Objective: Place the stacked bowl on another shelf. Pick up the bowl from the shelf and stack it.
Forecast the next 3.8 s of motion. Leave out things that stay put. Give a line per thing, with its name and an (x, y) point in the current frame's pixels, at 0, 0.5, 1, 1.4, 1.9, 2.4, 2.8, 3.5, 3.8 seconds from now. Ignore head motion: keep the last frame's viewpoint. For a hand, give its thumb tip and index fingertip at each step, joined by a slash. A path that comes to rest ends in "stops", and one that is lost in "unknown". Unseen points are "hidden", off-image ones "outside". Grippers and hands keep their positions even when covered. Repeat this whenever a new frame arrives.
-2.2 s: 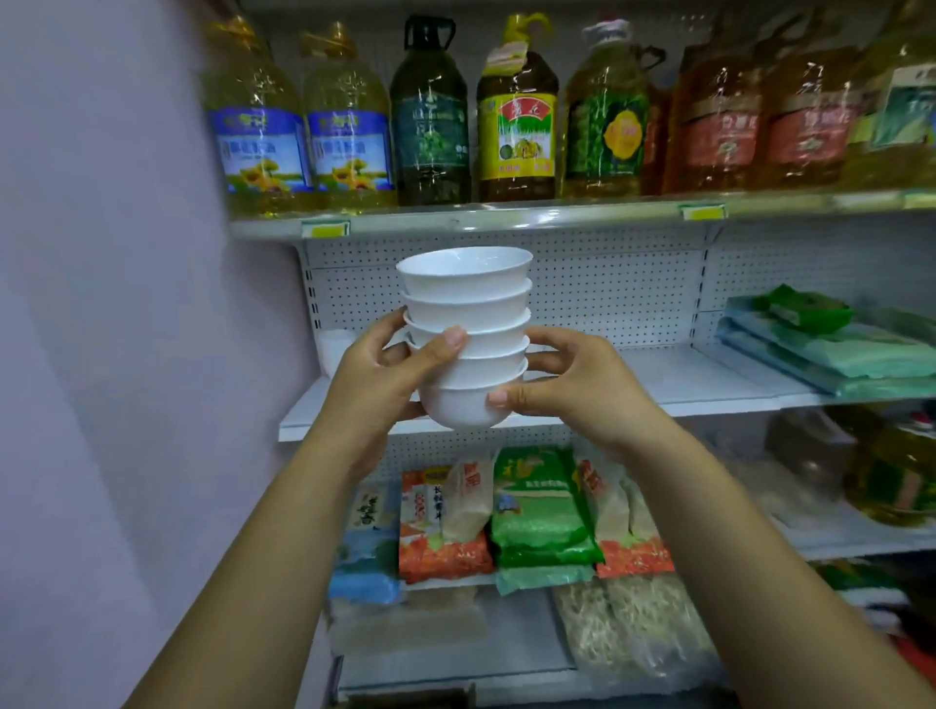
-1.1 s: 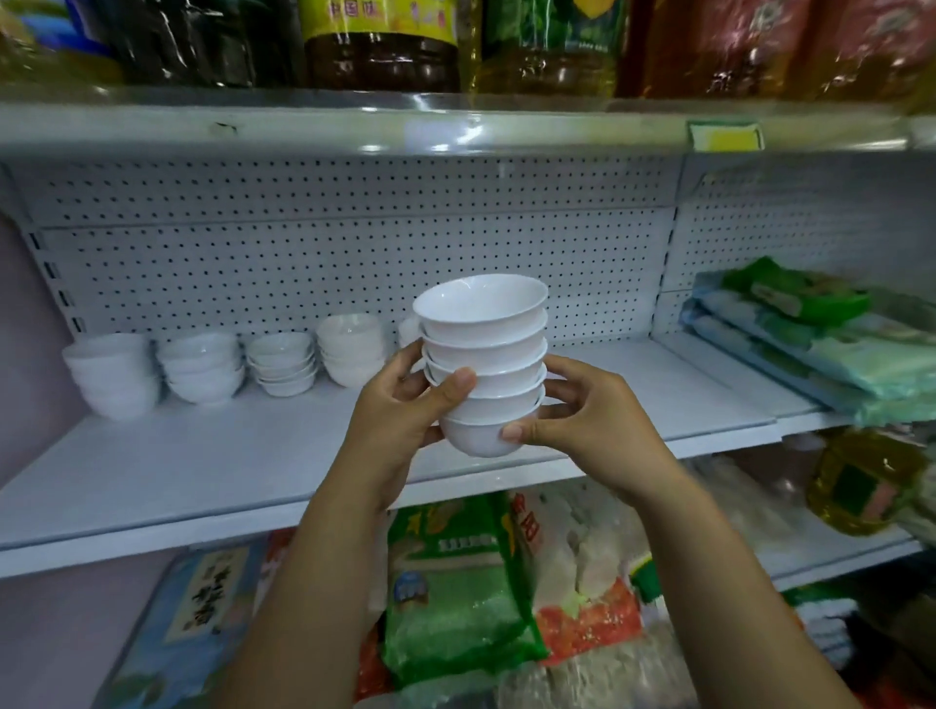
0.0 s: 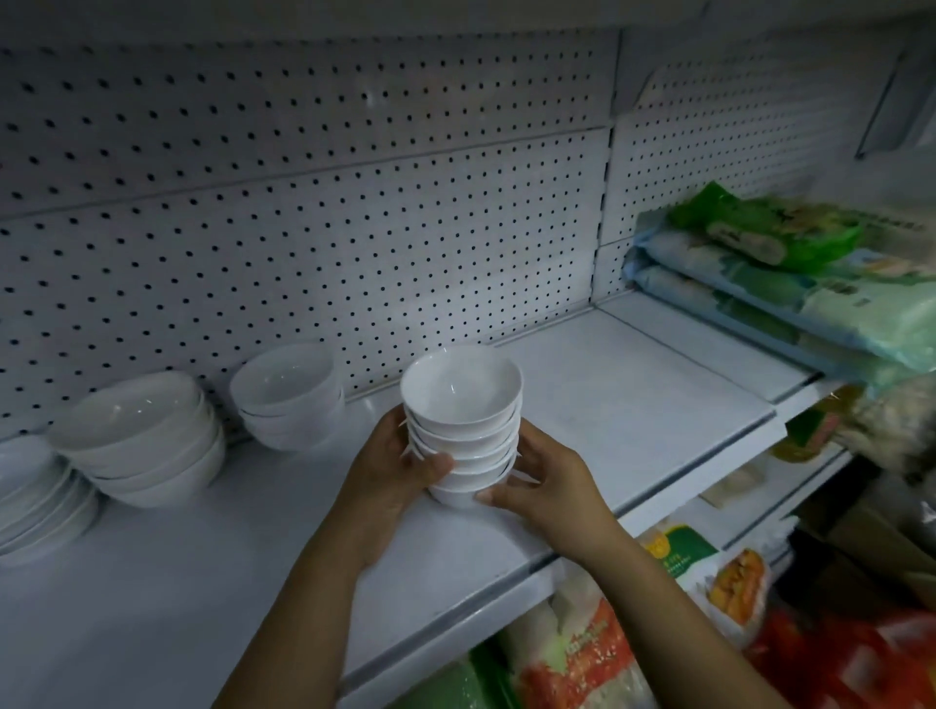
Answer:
stack of small white bowls: (462, 424) (466, 414) (407, 355) (392, 345) (385, 352) (385, 352) (385, 352) hidden hidden
left hand: (465, 461)/(440, 406) (406, 456)/(386, 426) (363, 496)/(325, 485) (365, 503)/(314, 483) (358, 501)/(318, 479) outside/(234, 706) outside unknown
right hand: (484, 495)/(494, 417) (460, 492)/(482, 413) (389, 415)/(420, 373) (379, 406)/(401, 365) (411, 427)/(432, 383) (427, 677)/(397, 513) outside unknown

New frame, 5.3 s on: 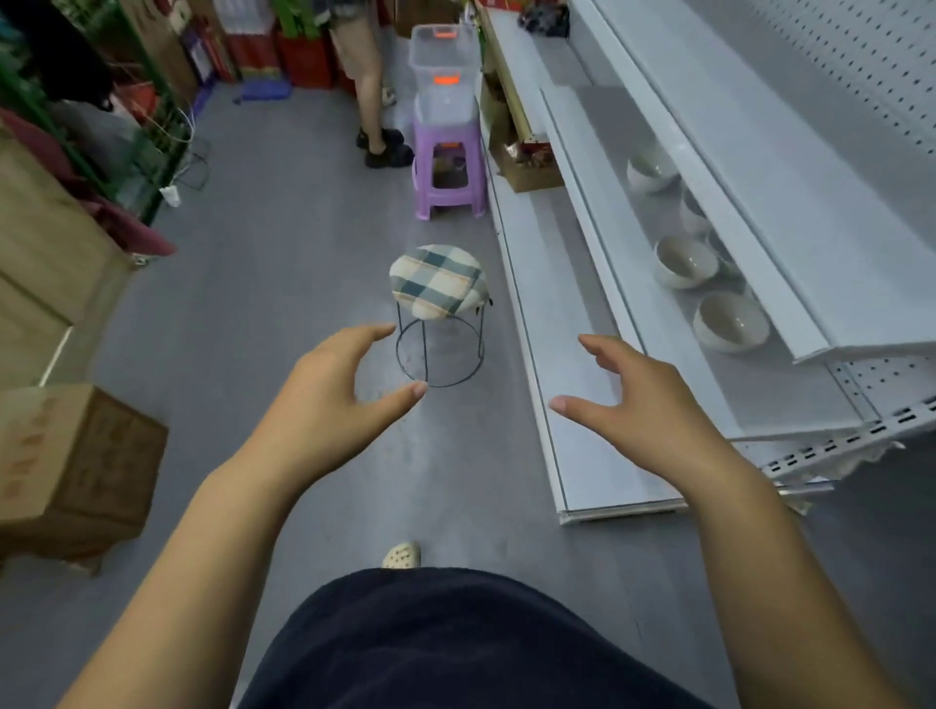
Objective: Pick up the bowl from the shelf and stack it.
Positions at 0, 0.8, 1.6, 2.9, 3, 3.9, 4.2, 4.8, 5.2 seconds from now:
white ceramic bowl: hidden hidden hidden (689, 195) (689, 195) (677, 173) (666, 154) (650, 148) (649, 150)
left hand: (422, 383)/(393, 320) (518, 193)/(513, 169) (565, 188)/(577, 179) (629, 167)/(649, 158) (632, 168)/(649, 156) (631, 178)/(661, 146) (631, 173)/(662, 140) (631, 170)/(668, 138) (634, 172)/(671, 143)
right hand: (553, 398)/(580, 330) (579, 246)/(607, 237) (600, 224)/(620, 236) (665, 202)/(689, 210) (669, 201)/(687, 210) (665, 183)/(672, 188) (659, 164)/(661, 165) (643, 159)/(650, 157) (643, 163)/(647, 158)

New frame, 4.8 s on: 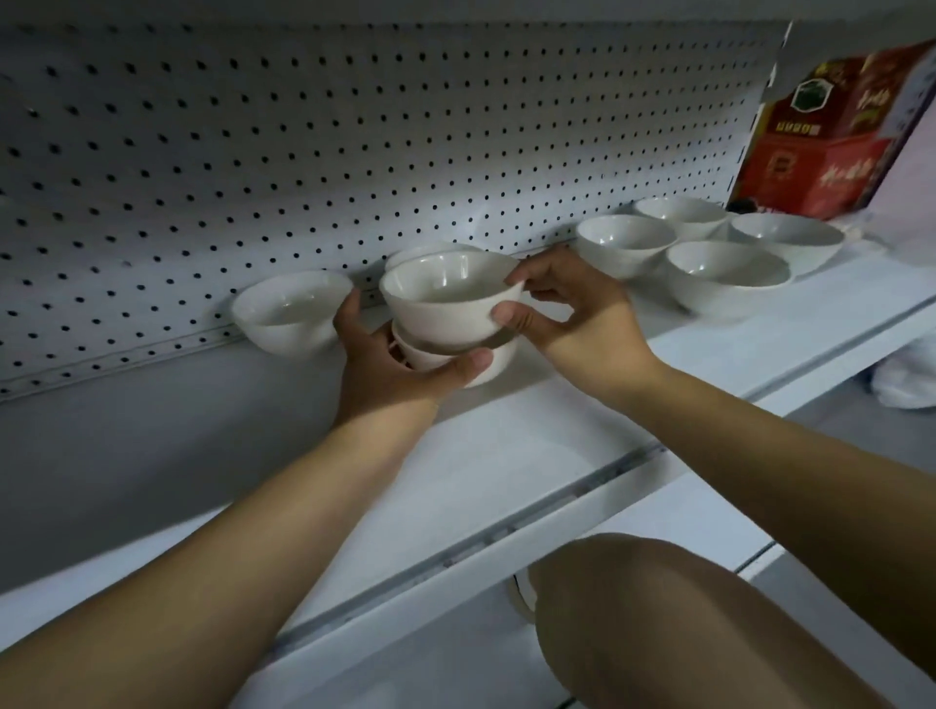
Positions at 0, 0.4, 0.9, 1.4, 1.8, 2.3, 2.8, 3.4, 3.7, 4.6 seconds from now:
white ceramic bowl: (455, 358) (456, 360) (487, 367) (530, 350) (509, 367) (510, 368) (508, 372) (508, 376) (509, 372) (567, 335)
white ceramic bowl: (452, 295) (457, 296) (491, 309) (544, 298) (523, 311) (525, 311) (539, 313) (531, 344) (532, 341) (584, 310)
white ceramic bowl: (292, 313) (292, 313) (292, 313) (292, 313) (297, 310) (333, 256) (457, 251) (518, 294) (515, 297) (575, 272)
white ceramic bowl: (427, 251) (427, 251) (427, 251) (427, 251) (427, 251) (427, 251) (427, 251) (427, 251) (427, 251) (443, 277)
left hand: (477, 358)/(365, 284) (475, 355)/(381, 283) (488, 348)/(443, 328) (380, 301)/(337, 295) (331, 322)/(299, 320) (339, 290)/(321, 289) (451, 300)/(426, 289) (497, 321)/(487, 295) (491, 318)/(474, 273) (460, 300)/(440, 288)
right hand: (493, 307)/(509, 286) (499, 313)/(519, 287) (519, 357)/(546, 265) (521, 351)/(587, 249) (513, 380)/(553, 273) (516, 377)/(561, 271) (533, 356)/(561, 266) (541, 338)/(552, 269) (510, 378)/(572, 252) (537, 334)/(621, 247)

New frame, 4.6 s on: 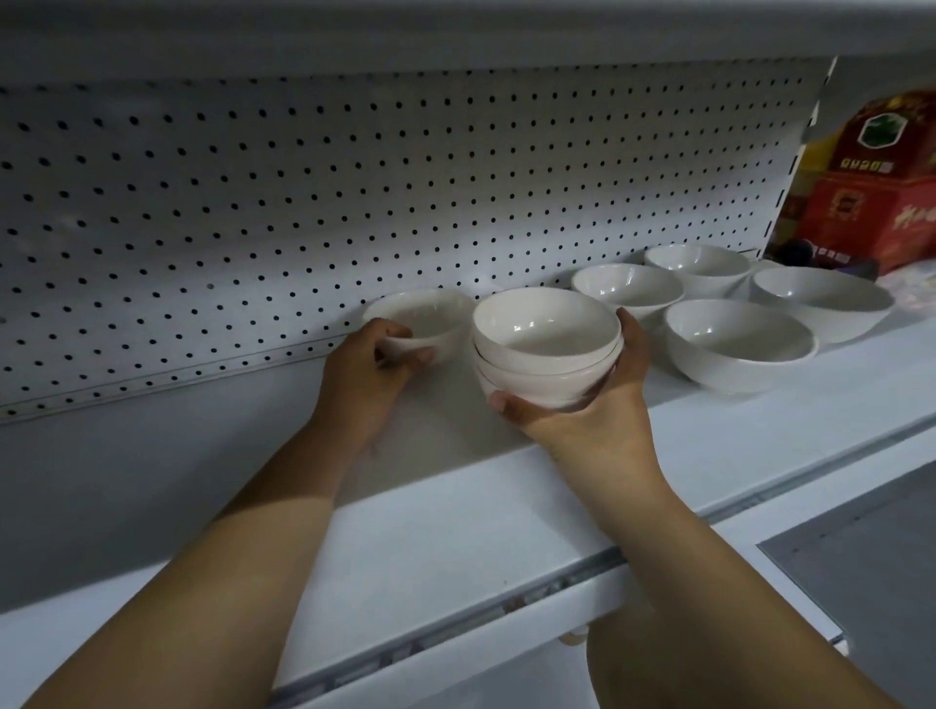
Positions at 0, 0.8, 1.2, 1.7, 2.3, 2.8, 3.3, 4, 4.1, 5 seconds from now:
white ceramic bowl: (546, 396) (504, 417) (494, 424) stops
white ceramic bowl: (547, 377) (506, 395) (498, 400) stops
white ceramic bowl: (546, 332) (506, 345) (502, 371) (496, 374) stops
white ceramic bowl: (418, 325) (450, 250) (490, 301) (495, 317) (491, 318) (492, 315) (496, 317) (488, 330) (488, 334) (494, 317)
wide white ceramic bowl: (739, 344) (739, 344) (739, 344) (739, 344) (739, 344) (724, 346) (643, 257) (525, 257) (519, 264) (687, 291)
left hand: (428, 352)/(411, 337) (437, 292)/(415, 277) (462, 334)/(455, 307) (466, 359)/(458, 326) (496, 366)/(458, 313) (492, 364)/(464, 314) (493, 362)/(468, 312) (480, 362)/(462, 311) stops
right hand: (489, 402)/(598, 308) (477, 430)/(555, 314) (492, 412)/(550, 313) (497, 401)/(553, 316) (672, 352)/(740, 336) (695, 358)/(737, 364) (666, 259)/(704, 257) (555, 277)/(589, 256) (548, 283)/(583, 258) (708, 305)/(746, 307)

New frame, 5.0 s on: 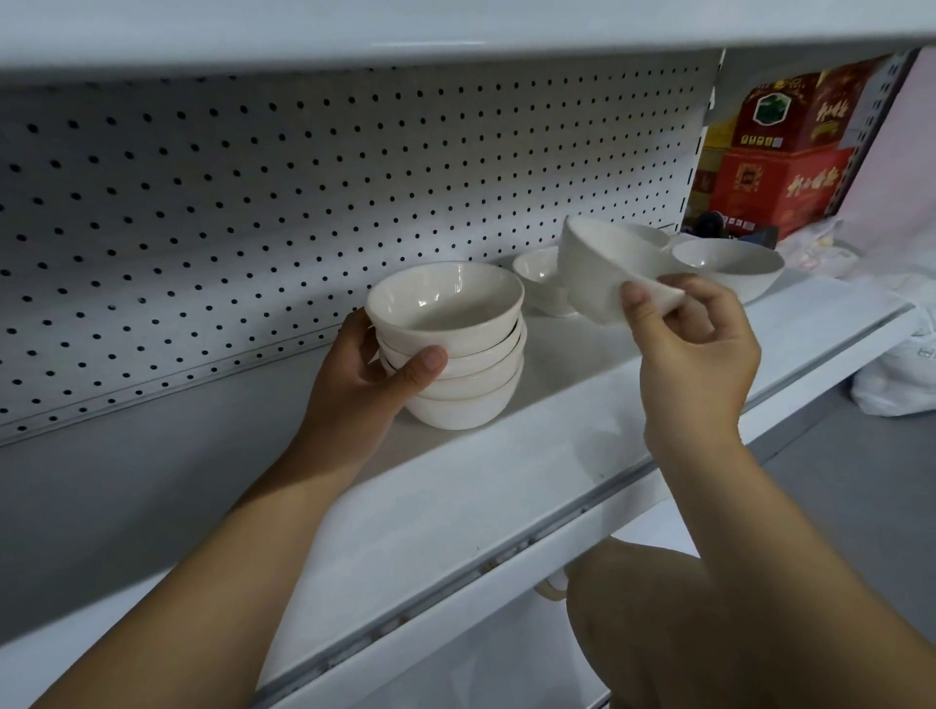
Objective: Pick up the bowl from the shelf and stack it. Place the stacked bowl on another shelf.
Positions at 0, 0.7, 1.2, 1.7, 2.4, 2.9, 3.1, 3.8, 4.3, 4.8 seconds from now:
white ceramic bowl: (456, 408) (458, 410) (460, 412) (521, 447) outside outside outside outside outside outside
white ceramic bowl: (453, 384) (455, 386) (456, 388) (517, 420) outside outside outside outside outside outside
white ceramic bowl: (450, 360) (451, 361) (453, 364) (514, 390) outside outside outside outside outside outside
white ceramic bowl: (445, 308) (446, 309) (449, 309) (511, 321) outside outside outside outside outside outside
wide white ceramic bowl: (614, 270) (595, 328) (618, 329) (618, 329) (618, 329) hidden hidden hidden hidden hidden
left hand: (434, 356)/(414, 310) (428, 335)/(408, 302) (435, 360)/(406, 311) (499, 402)/(450, 311) outside/(829, 410) outside outside outside outside outside
right hand: (632, 282)/(663, 280) (583, 344)/(620, 312) (457, 417)/(517, 309) (515, 454)/(591, 321) outside outside outside outside outside outside

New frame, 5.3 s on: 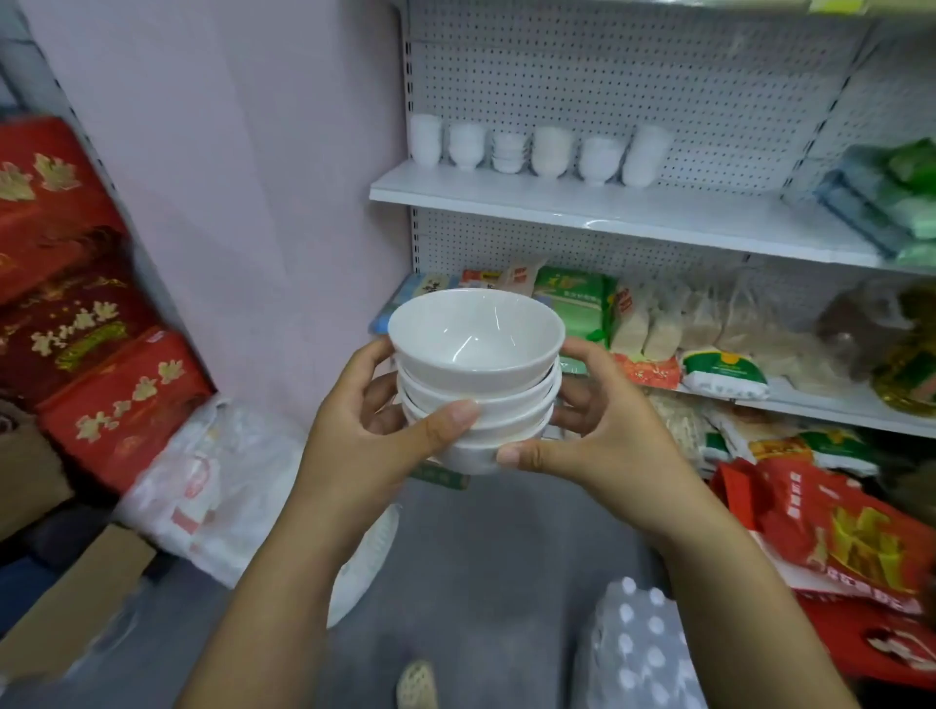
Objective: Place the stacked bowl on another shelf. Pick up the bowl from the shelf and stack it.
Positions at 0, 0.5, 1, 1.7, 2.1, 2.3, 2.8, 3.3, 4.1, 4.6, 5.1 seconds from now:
white ceramic bowl: (477, 453) (499, 243) (588, 205) (653, 172) (688, 186) (701, 188) (705, 181) (695, 179) (698, 172) (708, 153) hidden
white ceramic bowl: (477, 430) (501, 233) (590, 197) (655, 166) (692, 180) (704, 183) (706, 175) (696, 173) (699, 166) (710, 146) hidden
white ceramic bowl: (477, 403) (503, 219) (592, 189) (657, 159) (695, 175) (707, 177) (707, 169) (697, 166) (700, 159) (712, 140) hidden
white ceramic bowl: (477, 342) (507, 186) (598, 166) (662, 141) (703, 158) (714, 162) (710, 153) (699, 152) (701, 146) (714, 129) hidden
left hand: (471, 417)/(419, 326) (484, 215)/(475, 194) (572, 170)/(566, 185) (642, 141)/(635, 152) (682, 157)/(680, 168) (693, 163)/(692, 171) (682, 159)/(674, 161) (647, 199)/(619, 207) (647, 192)/(622, 200) (617, 185)/(595, 175) (493, 214)/(461, 207)
right hand: (500, 463)/(538, 342) (511, 267)/(546, 215) (595, 226)/(623, 189) (656, 186)/(681, 157) (689, 198)/(722, 174) (701, 206)/(731, 181) (702, 191)/(723, 167) (692, 188)/(712, 164) (694, 180)/(713, 164) (658, 177)/(659, 156) (524, 213)/(506, 187)

